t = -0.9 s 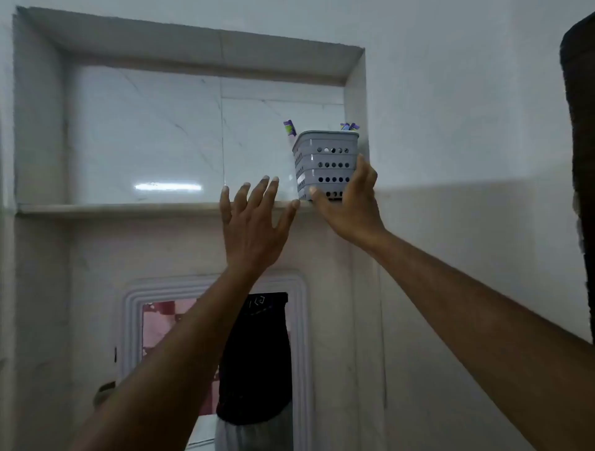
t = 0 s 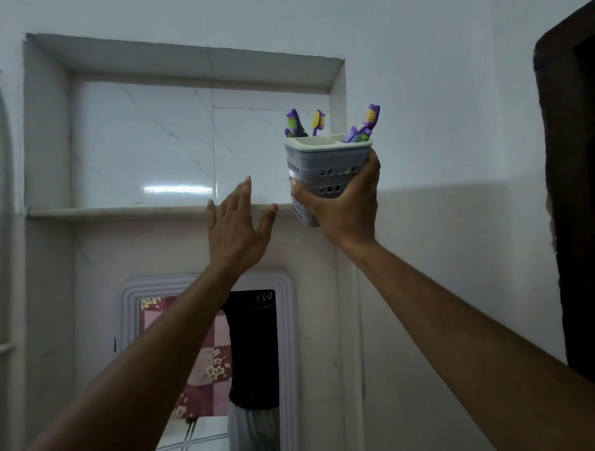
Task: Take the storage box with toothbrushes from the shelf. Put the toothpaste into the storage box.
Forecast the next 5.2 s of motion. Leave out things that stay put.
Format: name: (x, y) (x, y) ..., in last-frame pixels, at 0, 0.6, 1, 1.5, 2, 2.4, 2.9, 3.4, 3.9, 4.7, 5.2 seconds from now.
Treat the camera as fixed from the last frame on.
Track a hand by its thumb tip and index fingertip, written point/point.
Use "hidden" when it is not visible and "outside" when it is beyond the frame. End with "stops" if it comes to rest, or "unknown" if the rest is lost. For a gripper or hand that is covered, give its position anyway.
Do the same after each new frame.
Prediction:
gray perforated toothbrush storage box: (327, 177) (332, 427) outside outside outside outside outside outside outside outside outside
left hand: (271, 205)/(246, 177) (265, 445)/(248, 417) outside outside outside outside outside outside outside outside outside
right hand: (294, 182)/(363, 146) outside/(364, 396) outside outside outside outside outside outside outside outside outside

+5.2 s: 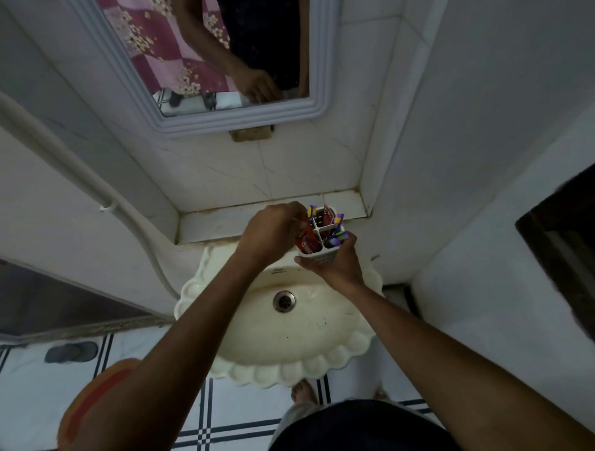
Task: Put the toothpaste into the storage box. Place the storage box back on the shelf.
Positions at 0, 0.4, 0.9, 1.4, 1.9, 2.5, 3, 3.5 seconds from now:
gray perforated toothbrush storage box: (321, 234) (316, 232) (325, 221) (384, 93) hidden hidden hidden hidden
red and blue toothpaste tube with white cap: (327, 218) (324, 215) (333, 195) (415, 15) hidden hidden hidden hidden
orange-red toothpaste tube with red cap: (307, 239) (303, 238) (308, 210) (368, 32) hidden hidden hidden hidden
left hand: (295, 221)/(302, 215) (283, 215)/(285, 213) (278, 198)/(265, 180) (297, 75)/(267, 42) unknown
right hand: (296, 260)/(334, 236) (288, 255)/(339, 225) (298, 232)/(339, 210) (351, 92)/(421, 57) unknown

